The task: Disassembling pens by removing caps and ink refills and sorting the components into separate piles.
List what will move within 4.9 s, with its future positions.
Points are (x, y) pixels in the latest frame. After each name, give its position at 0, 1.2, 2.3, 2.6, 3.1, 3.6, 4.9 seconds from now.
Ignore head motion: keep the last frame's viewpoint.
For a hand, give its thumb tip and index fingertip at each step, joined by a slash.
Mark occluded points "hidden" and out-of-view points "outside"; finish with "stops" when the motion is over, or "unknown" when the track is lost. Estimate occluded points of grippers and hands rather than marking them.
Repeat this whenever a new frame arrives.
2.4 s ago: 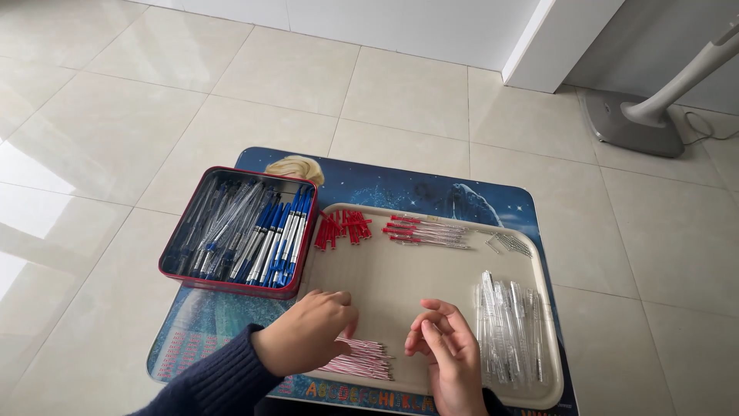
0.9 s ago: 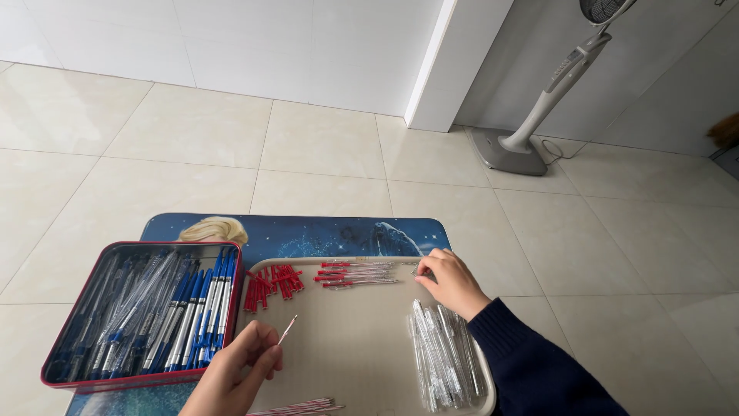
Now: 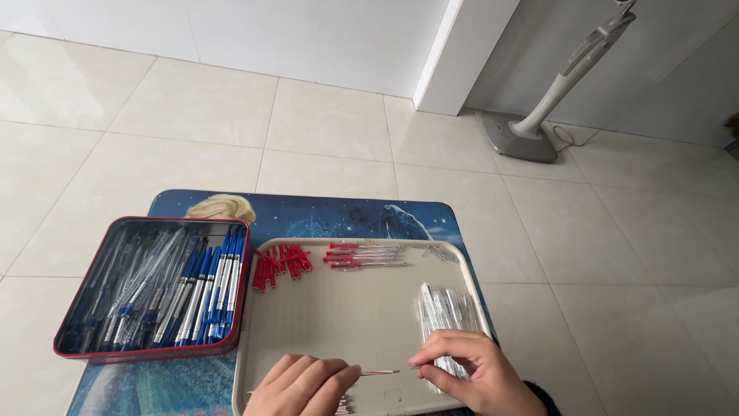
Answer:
red-striped ink refill: (360, 373) (362, 382) (356, 381) (350, 383) (357, 377) (361, 345) (380, 331)
small metal spring: (415, 367) (389, 380) (382, 375) (375, 375) hidden hidden hidden
clear pen barrel: hidden hidden (459, 338) (439, 340) (434, 352) (366, 344) (379, 330)
left hand: (352, 388)/(358, 376) (362, 391)/(359, 385) (355, 387)/(353, 385) (351, 388)/(349, 388) (343, 387)/(342, 384) (328, 411)/(323, 351) (314, 337)/(317, 337)
right hand: (418, 377)/(415, 373) (437, 364)/(428, 342) (460, 341)/(450, 337) (439, 345)/(431, 338) (424, 357)/(420, 351) (374, 341)/(363, 336) (376, 329)/(365, 324)

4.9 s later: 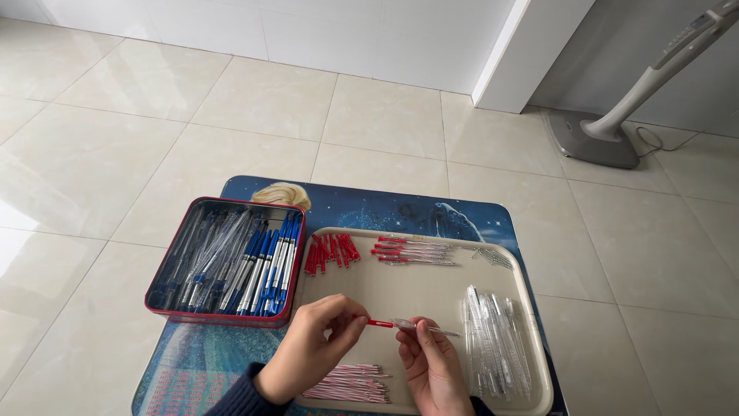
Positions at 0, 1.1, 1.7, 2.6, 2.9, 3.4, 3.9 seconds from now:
red-striped ink refill: (426, 329) (430, 339) (419, 339) (421, 338) (415, 342) (425, 339) (429, 341)
clear pen barrel: (425, 328) (425, 339) (417, 339) (419, 339) (412, 342) (423, 339) (425, 342)
red pen cap: (379, 324) (390, 340) (391, 344) (377, 349) (369, 351) (393, 349) (377, 345)
left hand: (362, 327)/(365, 327) (376, 340)/(389, 331) (376, 348)/(391, 336) (384, 361)/(387, 347) (379, 360)/(380, 350) (382, 358)/(395, 323) (385, 356)/(387, 346)
right hand: (422, 327)/(412, 321) (412, 343)/(404, 334) (413, 341)/(404, 333) (399, 343)/(382, 338) (396, 348)/(383, 339) (418, 343)/(401, 332) (399, 348)/(389, 333)

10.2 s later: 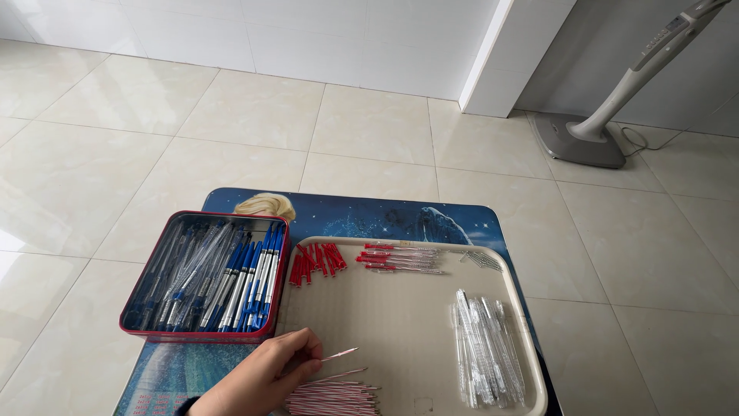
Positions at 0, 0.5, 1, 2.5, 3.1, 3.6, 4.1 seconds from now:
red-striped ink refill: (327, 359) (329, 357) (327, 362) (326, 362) (326, 362) (325, 356) (386, 396)
small metal spring: hidden hidden hidden hidden (501, 273) (473, 323) (428, 403)
left hand: (318, 366)/(318, 370) (319, 366)/(317, 367) (320, 370)/(316, 371) (319, 369)/(313, 371) (318, 370)/(314, 370) (317, 365)/(312, 364) (362, 398)/(357, 395)

